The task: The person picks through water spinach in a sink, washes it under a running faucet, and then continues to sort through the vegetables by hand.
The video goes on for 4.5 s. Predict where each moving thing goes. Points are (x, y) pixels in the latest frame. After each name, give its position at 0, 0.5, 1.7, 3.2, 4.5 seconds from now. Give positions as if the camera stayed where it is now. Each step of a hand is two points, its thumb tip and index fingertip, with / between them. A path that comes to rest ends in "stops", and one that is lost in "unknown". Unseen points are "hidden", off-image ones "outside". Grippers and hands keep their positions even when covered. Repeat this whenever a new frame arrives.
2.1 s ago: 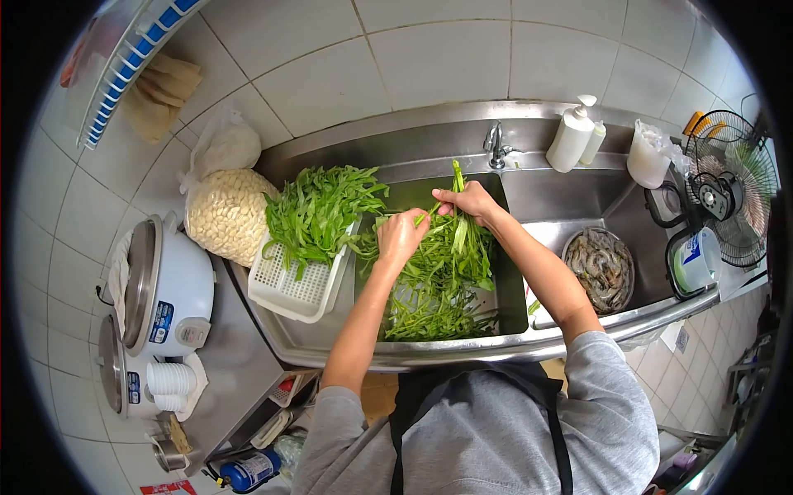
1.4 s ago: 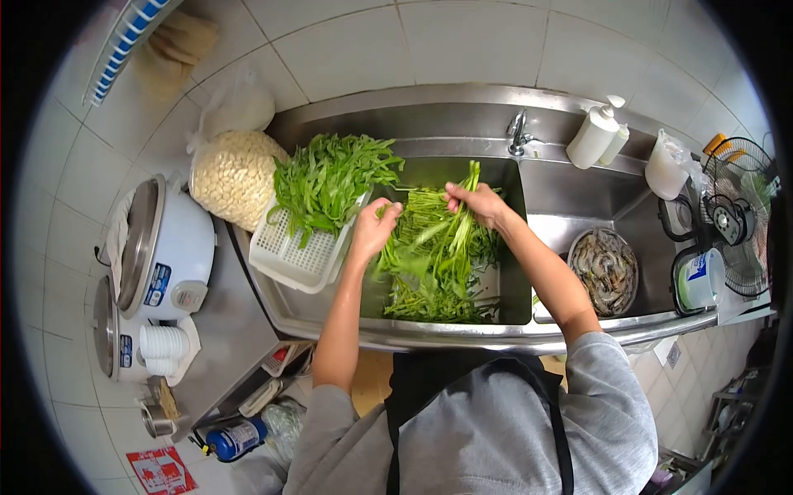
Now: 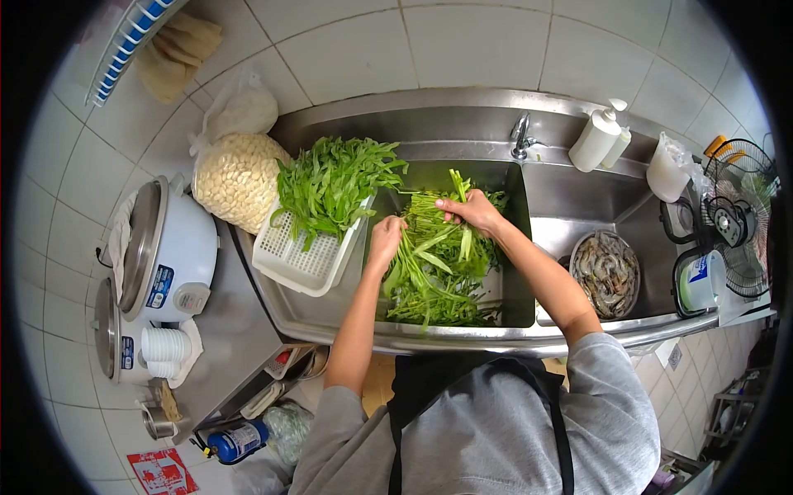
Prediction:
bunch of water spinach stalks: (465, 229) (473, 234) (466, 224) (478, 210) (460, 217)
handful of water spinach sprigs: (401, 254) (392, 260) (407, 257) (379, 257) (405, 243)
left hand: (401, 216)/(405, 226) (406, 225)/(402, 229) (427, 224)/(424, 223) (394, 216)/(386, 217) (434, 213)/(426, 214)
right hand: (437, 201)/(443, 208) (447, 205)/(448, 213) (451, 178)/(458, 196) (476, 152)/(468, 177) (443, 161)/(445, 184)

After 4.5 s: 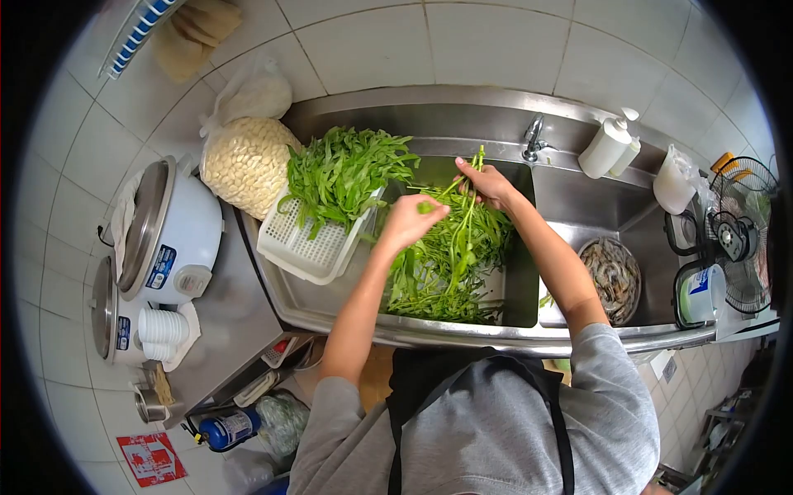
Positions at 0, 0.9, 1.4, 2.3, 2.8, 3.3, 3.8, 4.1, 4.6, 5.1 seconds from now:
bunch of water spinach stalks: (471, 213) (453, 213) (475, 212) (470, 206) (475, 202) (473, 205) (474, 207) (474, 206) (473, 205) (477, 152)
handful of water spinach sprigs: (415, 235) (423, 237) (410, 241) (408, 248) (411, 242) (412, 241) (421, 241) (422, 244) (420, 245) (434, 185)
left hand: (446, 206)/(438, 207) (444, 199)/(449, 205) (411, 198)/(417, 210) (424, 241)/(418, 247) (426, 235)/(420, 241) (425, 234)/(419, 239) (435, 233)/(429, 239) (435, 237)/(429, 243) (434, 237)/(428, 245) (448, 177)/(441, 175)
right hand: (457, 156)/(457, 179) (444, 167)/(455, 188) (451, 165)/(454, 187) (445, 201)/(445, 198) (451, 189)/(452, 180) (448, 192)/(450, 182) (462, 197)/(463, 184) (460, 199)/(465, 196) (466, 197)/(470, 187) (468, 124)/(462, 121)

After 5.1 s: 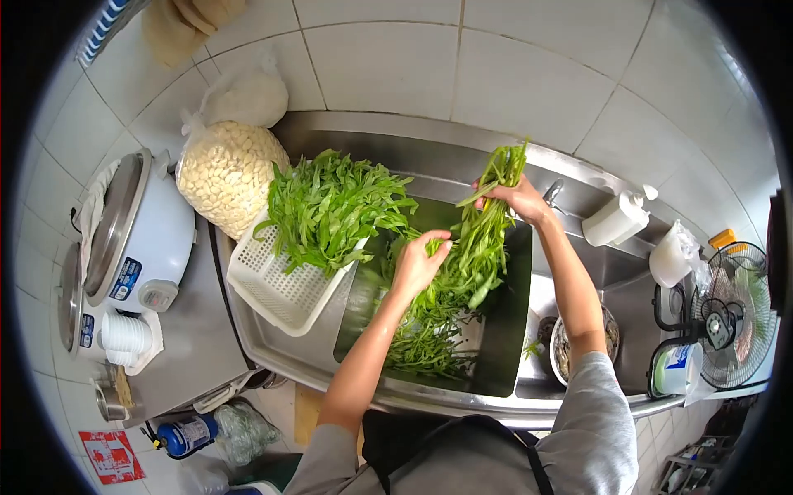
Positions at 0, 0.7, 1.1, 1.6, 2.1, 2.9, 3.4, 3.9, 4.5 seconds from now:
bunch of water spinach stalks: (489, 223) (495, 255) (502, 257) (497, 249) (500, 269) (485, 291) (488, 288) (488, 288) (472, 284)
handful of water spinach sprigs: (432, 249) (435, 246) (420, 243) (443, 256) (432, 253) (455, 291) (436, 264) (437, 282) (423, 271)
left hand: (450, 243)/(442, 237) (457, 243)/(454, 243) (442, 236)/(436, 236) (464, 259)/(458, 261) (447, 254)/(445, 256) (471, 295)/(464, 289) (450, 263)/(438, 262) (451, 288)/(445, 281) (444, 273)/(450, 275)
right hand: (486, 189)/(480, 182) (480, 230)/(470, 212) (490, 231)/(480, 215) (482, 208)/(482, 208) (483, 232)/(482, 234) (487, 251)/(474, 254) (476, 254)/(478, 255) (472, 253)/(473, 250) (459, 251)/(460, 254)

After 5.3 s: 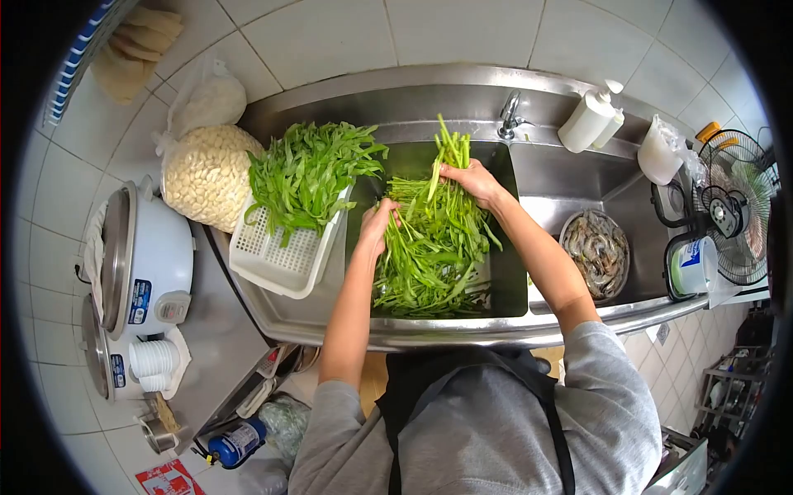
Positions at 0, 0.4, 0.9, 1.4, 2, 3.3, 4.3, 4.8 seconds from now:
bunch of water spinach stalks: (456, 200) (471, 200) (465, 193) (449, 218) (469, 197) (470, 213) (450, 204) (456, 196)
handful of water spinach sprigs: (392, 220) (406, 222) (383, 212) (395, 211) (374, 271) hidden hidden hidden
left hand: (396, 199)/(398, 205) (422, 221)/(420, 222) (389, 197)/(394, 205) (418, 210)/(413, 210) (392, 251)/(373, 249) (477, 170)/(473, 165) (435, 158)/(428, 162) (444, 188)/(451, 185)
right hand: (437, 164)/(437, 169) (460, 155)/(458, 160) (451, 157)/(451, 165) (416, 188)/(416, 188) (439, 180)/(447, 166) (470, 150)/(468, 140) (474, 160)/(476, 165) (468, 203)/(453, 189)

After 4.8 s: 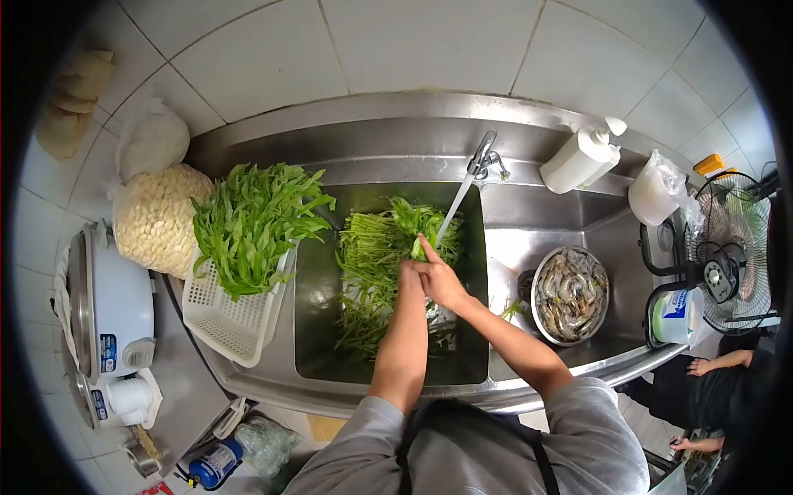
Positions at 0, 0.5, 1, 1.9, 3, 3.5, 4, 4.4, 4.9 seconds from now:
bunch of water spinach stalks: (424, 225) (436, 224) (425, 246) stops
left hand: (405, 234)/(413, 229) (418, 223)/(427, 221) (390, 251)/(397, 245) (464, 220)/(461, 218) (170, 315)/(182, 301) (223, 285)/(225, 277) (406, 325)/(396, 297) (563, 370)/(566, 347) (624, 421)/(622, 407)
right hand: (425, 266)/(409, 250) (421, 250)/(413, 226) (427, 225)/(422, 214) (497, 169)/(504, 160) (228, 295)/(218, 300) (160, 298)/(161, 263) (462, 333)/(479, 315) (600, 401)/(599, 397) (562, 469)/(558, 468)

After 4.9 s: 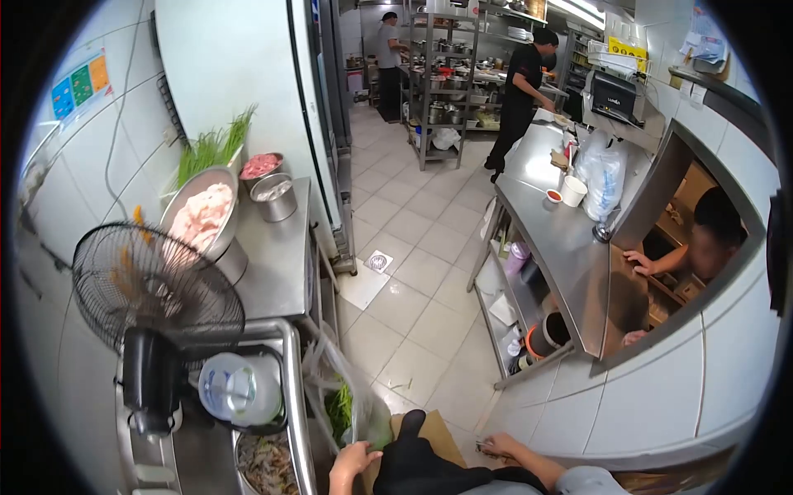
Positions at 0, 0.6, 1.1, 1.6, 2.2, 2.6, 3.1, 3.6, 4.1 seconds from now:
left hand: (382, 451)/(370, 443) (366, 384)/(355, 387) outside unknown
right hand: (479, 447)/(482, 442) (508, 429)/(511, 432) (411, 432)/(412, 433) unknown

